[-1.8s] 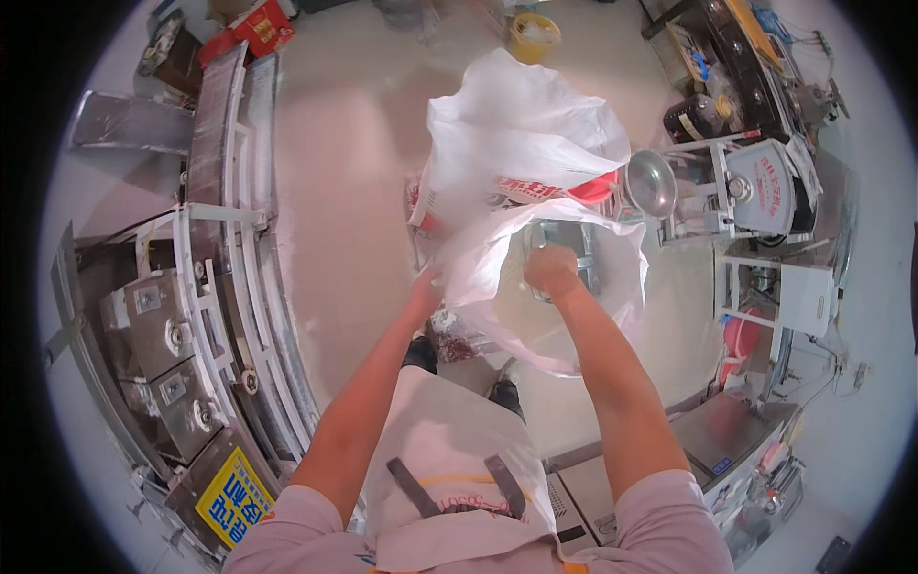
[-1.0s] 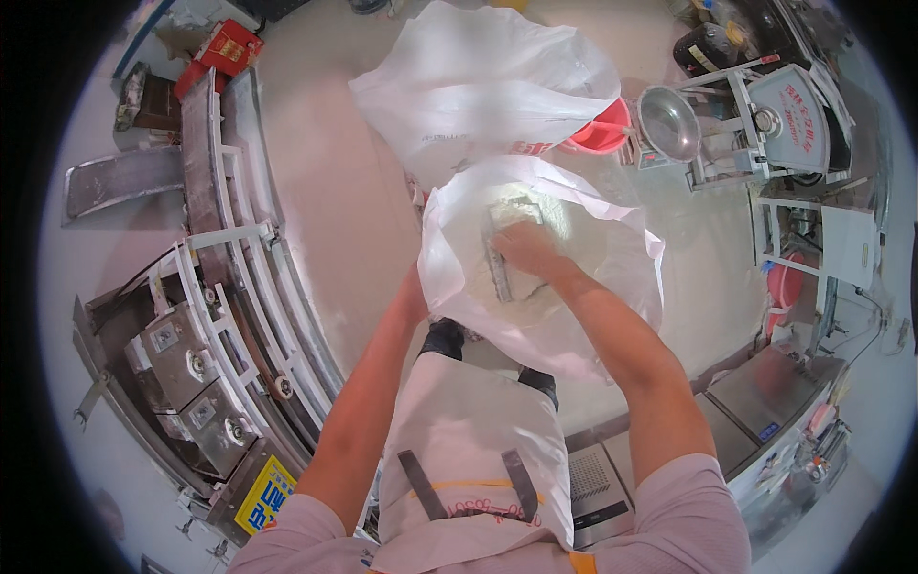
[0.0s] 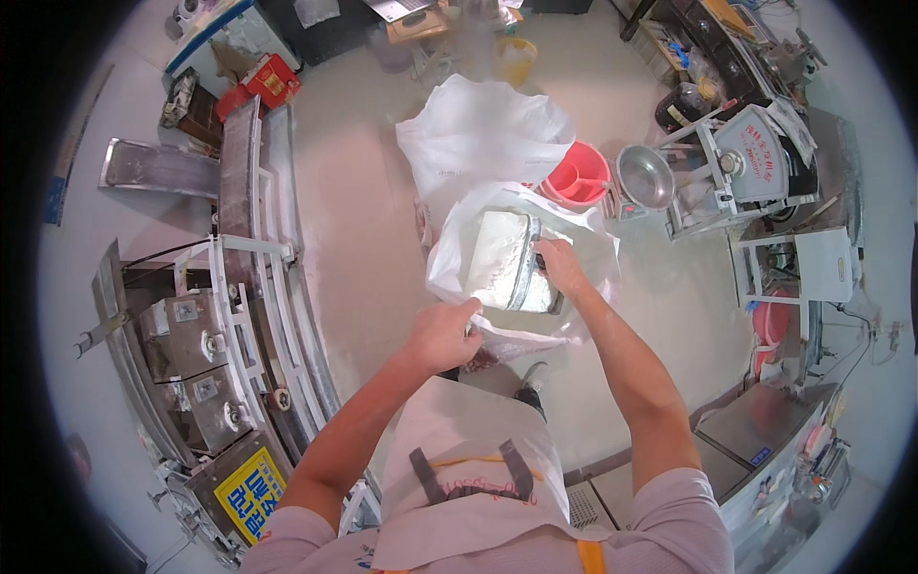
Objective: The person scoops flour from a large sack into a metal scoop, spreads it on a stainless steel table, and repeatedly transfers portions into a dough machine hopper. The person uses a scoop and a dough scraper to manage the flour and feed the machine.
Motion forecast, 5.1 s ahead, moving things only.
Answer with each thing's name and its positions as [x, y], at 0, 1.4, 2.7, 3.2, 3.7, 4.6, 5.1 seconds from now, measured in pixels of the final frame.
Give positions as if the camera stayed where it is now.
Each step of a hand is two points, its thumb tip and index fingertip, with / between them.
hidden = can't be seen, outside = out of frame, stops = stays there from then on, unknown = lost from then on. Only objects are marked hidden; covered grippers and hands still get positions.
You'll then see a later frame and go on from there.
rectangular metal flour scoop with arched handle: [516, 263] [631, 298] [673, 572] outside outside outside outside
well-filled white flour sack: [519, 273] [491, 244] stops
left hand: [469, 331]/[474, 315] [420, 470]/[415, 461] [544, 437]/[542, 432] [626, 444]/[622, 438] [676, 430]/[674, 424] [721, 416]/[719, 414] [691, 423]/[688, 420]
right hand: [537, 245]/[534, 263] [669, 271]/[658, 284] outside outside outside outside outside

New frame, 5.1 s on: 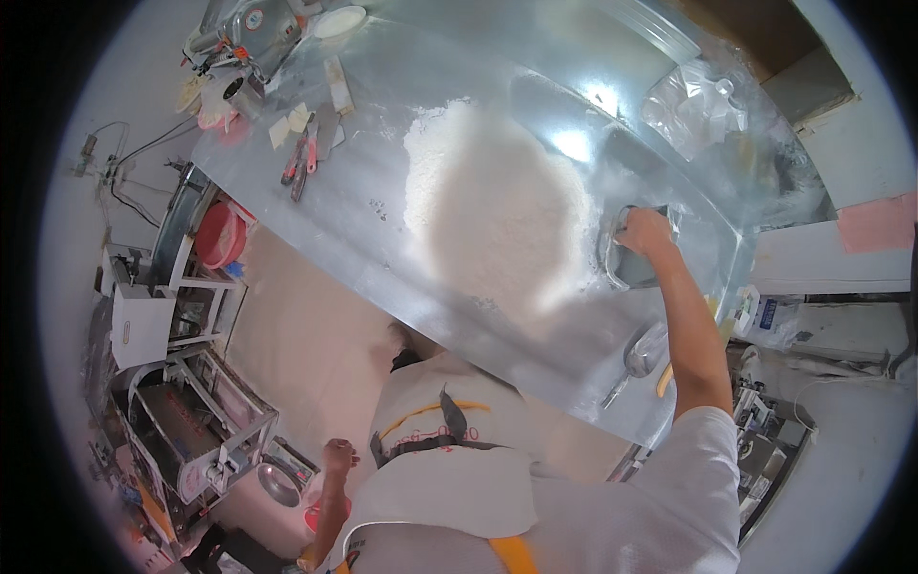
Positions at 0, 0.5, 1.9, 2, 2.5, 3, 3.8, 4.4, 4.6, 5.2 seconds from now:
rectangular metal flour scoop with arched handle: [638, 251] [640, 218] [624, 222] [679, 201] [585, 242] [395, 455] outside outside outside outside
left hand: [347, 442]/[348, 441] [402, 480]/[400, 482] [521, 529]/[528, 531] [527, 522]/[534, 525] [518, 525]/[520, 523] [592, 521]/[590, 519] [595, 539]/[594, 535] outside outside outside
right hand: [619, 238]/[632, 230] [629, 193]/[633, 188] [644, 214]/[645, 213] [662, 210]/[663, 210] [591, 238]/[596, 229] [384, 446]/[401, 449] outside outside outside outside

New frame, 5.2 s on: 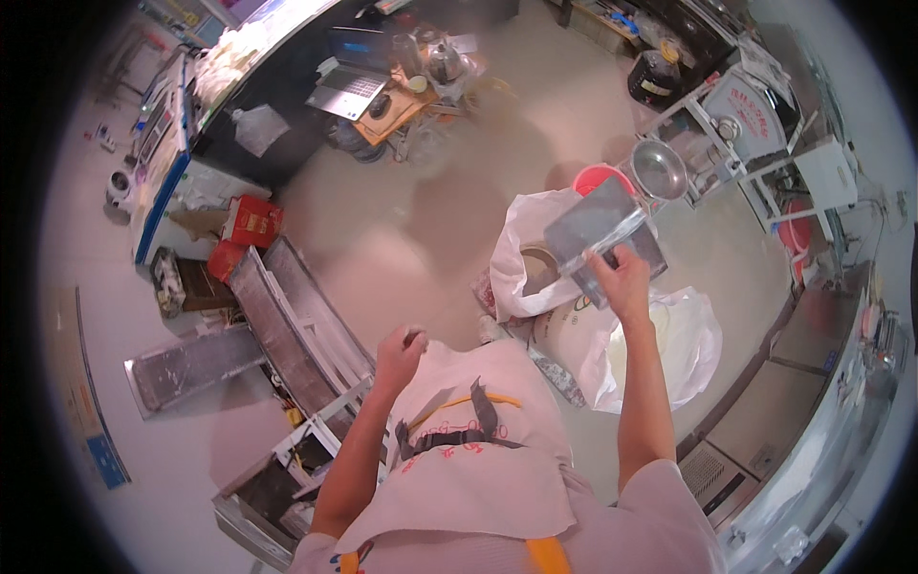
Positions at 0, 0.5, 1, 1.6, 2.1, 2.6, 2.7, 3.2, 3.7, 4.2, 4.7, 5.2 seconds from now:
rectangular metal flour scoop with arched handle: [602, 241] [600, 289] [555, 284] [548, 311] [545, 307] [537, 309] [528, 301] [536, 304] [543, 307] hidden hidden hidden
round stainless steel bowl: [536, 270] [536, 270] [536, 270] hidden hidden hidden [533, 258] [602, 258] [638, 344] hidden hidden hidden
partly empty white flour sack with red print: [534, 255] [534, 255] [534, 255] [534, 255] [534, 255] [534, 255] [534, 255] [534, 255] [534, 255] [565, 264] [550, 246] [551, 241]
left hand: [421, 339]/[421, 336] [525, 263]/[534, 264] [512, 266]/[511, 265] [522, 255]/[524, 252] [530, 256]/[534, 251] [537, 239]/[538, 234] [540, 236]/[541, 232] [584, 214]/[587, 213] [631, 335]/[635, 331] [543, 260]/[542, 227] [505, 252]/[521, 241] [512, 246]/[525, 237]
right hand: [591, 255]/[608, 269] [558, 289]/[571, 295] [542, 273]/[546, 279] [526, 279]/[525, 281] [527, 284]/[524, 287] [524, 290]/[524, 292] [523, 290]/[523, 292] [520, 297]/[518, 299] [514, 306]/[513, 309] [524, 278]/[526, 282] [540, 262]/[543, 267] [546, 265]/[549, 271]

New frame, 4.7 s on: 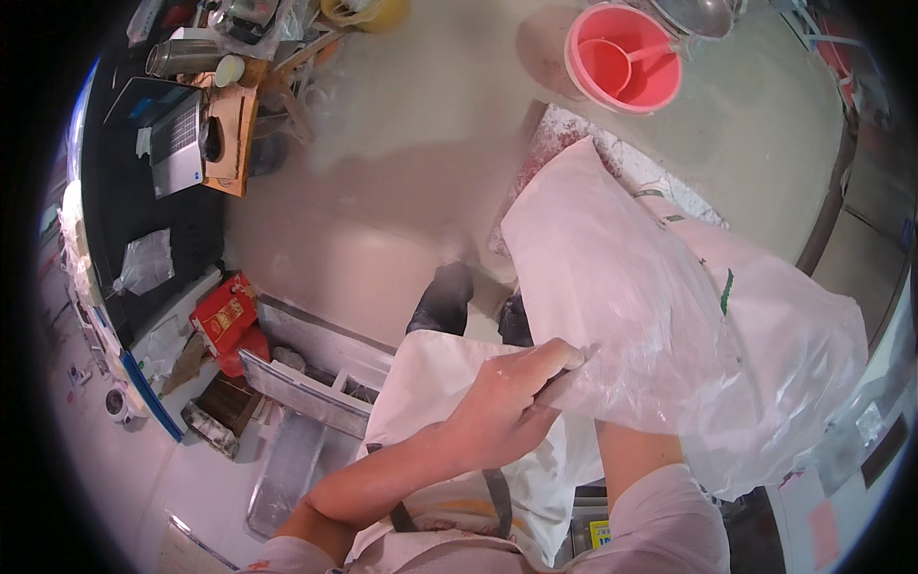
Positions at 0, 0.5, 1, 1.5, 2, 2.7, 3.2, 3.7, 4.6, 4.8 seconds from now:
rectangular metal flour scoop with arched handle: hidden hidden hidden hidden hidden [590, 262] [609, 301] [643, 372] outside outside
partly empty white flour sack with red print: [624, 301] [624, 292] [628, 306] [650, 313] [641, 321] [630, 374] [614, 358] [611, 350] [596, 347] [596, 347]
left hand: [546, 397]/[571, 368] [557, 402]/[578, 368] [574, 379]/[579, 361] [593, 334]/[600, 295] [623, 338]/[621, 283] [576, 358]/[556, 325] [524, 375]/[500, 380] [518, 397]/[496, 385] [433, 387]/[424, 379] [416, 367]/[408, 368]
right hand: [578, 208]/[583, 208] [588, 205]/[593, 208] [601, 239]/[604, 242] [583, 304]/[584, 306] [576, 204]/[576, 208] [606, 257]/[605, 255] [634, 318]/[628, 315] [666, 389]/[652, 383] outside/[739, 573] outside

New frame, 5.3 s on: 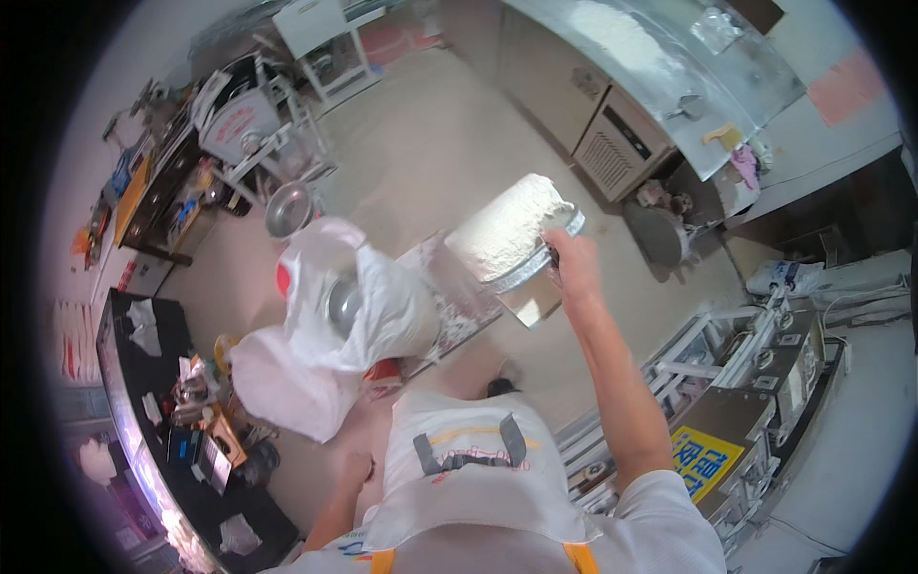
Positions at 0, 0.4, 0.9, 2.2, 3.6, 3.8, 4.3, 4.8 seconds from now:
rectangular metal flour scoop with arched handle: [516, 244] [663, 172] [673, 93] [625, 15] [637, 44] [631, 71] [620, 36] [633, 18]
left hand: [368, 456]/[374, 465] [426, 373]/[430, 384] [436, 173]/[436, 179] [536, 11]/[537, 5] stops
right hand: [546, 231]/[548, 254] [685, 164]/[682, 178] [689, 88]/[687, 95] [636, 12]/[637, 13] [654, 44]/[651, 46] [645, 72]/[645, 75] [627, 33]/[628, 39] [630, 10]/[640, 20]

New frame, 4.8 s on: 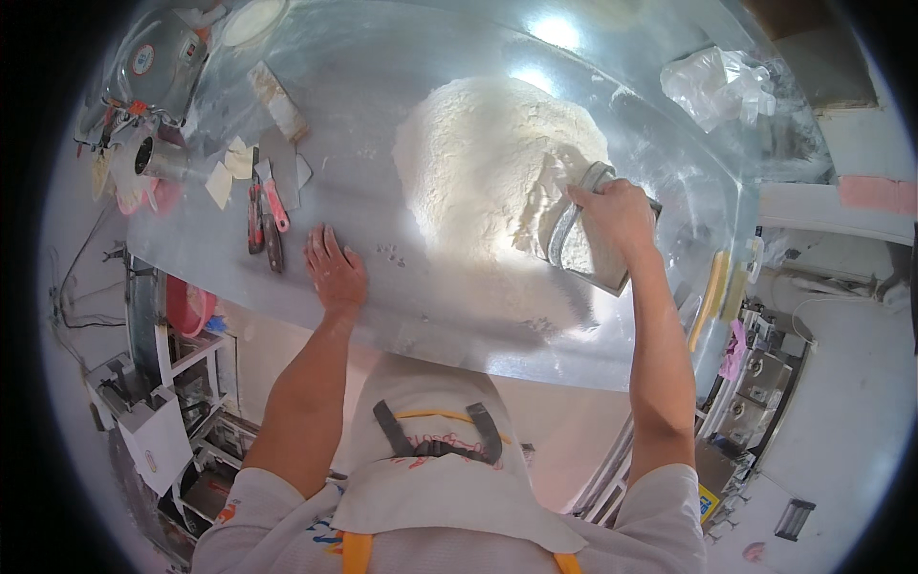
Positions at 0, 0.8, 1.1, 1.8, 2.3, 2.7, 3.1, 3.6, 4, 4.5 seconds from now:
rectangular metal flour scoop with arched handle: [588, 230] [619, 198] [632, 216] [620, 184] [604, 150] [602, 140] [637, 164] [606, 351] [508, 286] [523, 226]
right hand: [572, 193]/[599, 211] [595, 155]/[630, 167] [623, 186]/[643, 200] [628, 173]/[632, 188] [583, 143]/[602, 149] [583, 134]/[607, 140] [623, 166]/[642, 175] [626, 347]/[624, 368] [523, 269]/[519, 301] [559, 192]/[554, 191]

